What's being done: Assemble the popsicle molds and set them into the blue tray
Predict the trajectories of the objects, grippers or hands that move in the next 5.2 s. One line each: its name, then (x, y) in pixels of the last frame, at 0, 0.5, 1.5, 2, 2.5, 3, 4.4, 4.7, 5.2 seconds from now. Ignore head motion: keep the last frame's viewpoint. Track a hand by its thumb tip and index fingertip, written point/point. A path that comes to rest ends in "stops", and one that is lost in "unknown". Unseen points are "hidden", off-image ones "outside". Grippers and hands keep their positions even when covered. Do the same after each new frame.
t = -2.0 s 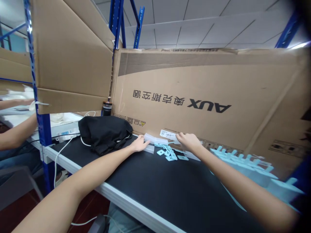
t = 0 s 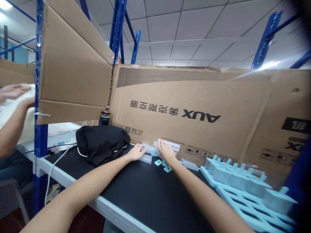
translucent popsicle mold: (157, 145) (158, 145) (156, 140) (154, 144) (149, 142) (151, 141) (153, 143) (151, 143) (149, 142)
translucent popsicle mold: (148, 148) (147, 148) (146, 146) (147, 149) (141, 144) (143, 146) (143, 150) (144, 149) (143, 147)
left hand: (146, 149)/(145, 148) (145, 148)/(143, 148) (142, 145)/(141, 142) (144, 150)/(143, 147) (136, 141)/(138, 140) (130, 132)/(131, 132) (140, 148)/(141, 145) (142, 150)/(143, 143) (143, 150)/(144, 143)
right hand: (162, 151)/(161, 145) (162, 148)/(162, 143) (160, 146)/(161, 141) (157, 149)/(158, 142) (151, 147)/(154, 141) (153, 147)/(156, 141) (155, 148)/(158, 141) (153, 149)/(156, 141) (149, 147)/(153, 141)

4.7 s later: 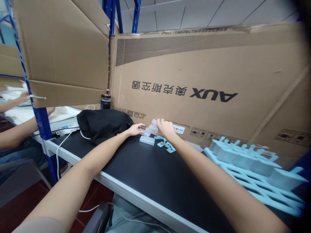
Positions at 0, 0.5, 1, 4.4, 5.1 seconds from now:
translucent popsicle mold: (154, 125) (152, 125) (150, 123) (198, 167) (202, 162)
right hand: (156, 131)/(159, 123) (152, 130)/(157, 123) (150, 127)/(155, 121) (214, 168)/(205, 158) (217, 170)/(205, 159)

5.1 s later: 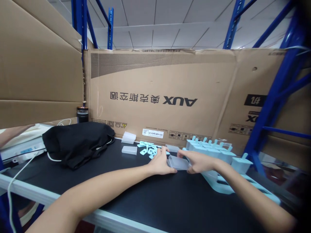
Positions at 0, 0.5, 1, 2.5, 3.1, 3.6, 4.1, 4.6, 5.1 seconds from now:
translucent popsicle mold: (179, 164) (177, 164) (180, 162) (175, 153) (176, 154) (186, 168) (182, 171) (176, 166) (177, 159)
translucent popsicle mold: (129, 150) (129, 150) (129, 150) hidden (128, 145) (129, 144) (126, 144) (125, 145) (126, 151)
left hand: (179, 174)/(170, 153) (163, 162)/(169, 151) (165, 156)/(160, 151) (145, 158)/(145, 154) (128, 149)/(129, 145) (128, 146)/(129, 142) (122, 142)/(121, 140) (121, 145)/(123, 144) (124, 152)/(129, 150)
right hand: (191, 170)/(181, 160) (185, 171)/(179, 160) (191, 170)/(184, 159) (181, 156)/(176, 147) (177, 148)/(175, 141) (168, 156)/(169, 156) (188, 167)/(180, 165) (185, 171)/(178, 162) (179, 162)/(180, 155)

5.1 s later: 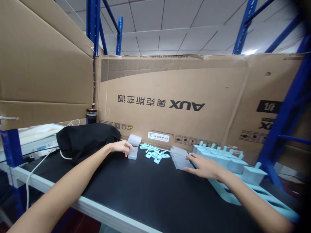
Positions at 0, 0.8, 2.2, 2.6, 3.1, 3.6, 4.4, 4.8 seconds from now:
translucent popsicle mold: (183, 164) (174, 160) (183, 169) (169, 161) (162, 157) (161, 158) (151, 152) (146, 157)
blue mold lid: hidden (157, 161) (156, 166) (156, 158) (154, 156) (154, 155) (151, 146) (148, 147)
left hand: (130, 153)/(135, 152) (130, 150)/(133, 146) (157, 169)/(153, 168) (159, 159)/(156, 161) (158, 156)/(161, 159) (156, 153)/(159, 158) (153, 152)/(155, 142) (147, 157)/(151, 149)
right hand: (185, 167)/(186, 160) (169, 161)/(167, 156) (185, 171)/(181, 164) (171, 170)/(167, 158) (164, 165)/(157, 149) (164, 165)/(159, 150) (149, 159)/(151, 144) (164, 149)/(162, 148)

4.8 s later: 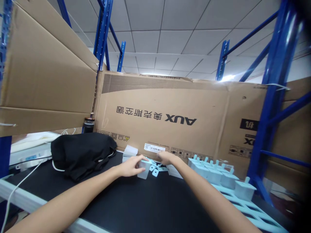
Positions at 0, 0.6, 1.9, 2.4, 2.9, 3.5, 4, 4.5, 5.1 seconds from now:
translucent popsicle mold: (143, 170) (147, 171) (184, 163) (223, 184) (226, 185) stops
translucent popsicle mold: (131, 151) (131, 151) (131, 151) (131, 151) (131, 151) (131, 151) (129, 148) (125, 145) (148, 172)
blue mold lid: (145, 159) (150, 163) (181, 156) (205, 164) (227, 172) (228, 175) (229, 177) stops
blue mold lid: hidden hidden (155, 172) (155, 172) (155, 172) (155, 172) (154, 174) (159, 176) (161, 169)
left hand: (144, 170)/(149, 162) (149, 173)/(148, 163) (146, 164)/(145, 163) (128, 153)/(126, 152) (128, 152)/(126, 147) (128, 151)/(129, 148) (126, 147)/(128, 144) (129, 147)/(124, 139) (155, 182)/(155, 170)
right hand: (160, 162)/(158, 160) (161, 153)/(154, 145) (180, 162)/(183, 160) (220, 178)/(226, 174) (220, 171)/(229, 172) (219, 170)/(233, 175) (155, 179)/(155, 170) (158, 178)/(159, 179) (160, 170)/(159, 168)

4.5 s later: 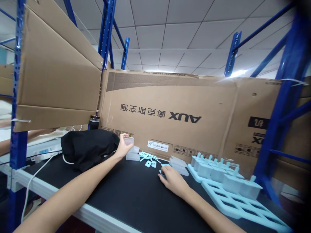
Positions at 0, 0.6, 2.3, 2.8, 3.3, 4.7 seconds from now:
translucent popsicle mold: (128, 141) (152, 167) (152, 170) (151, 167) (151, 166) (145, 160)
blue mold lid: (162, 172) (163, 165) (155, 165) (152, 164) (152, 160) (147, 157)
left hand: (132, 144)/(128, 136) (158, 177)/(157, 166) (155, 167)/(153, 169) (155, 170)/(155, 164) (153, 164)/(155, 160) (150, 168)/(149, 157)
right hand: (160, 173)/(162, 175) (163, 166)/(161, 164) unknown

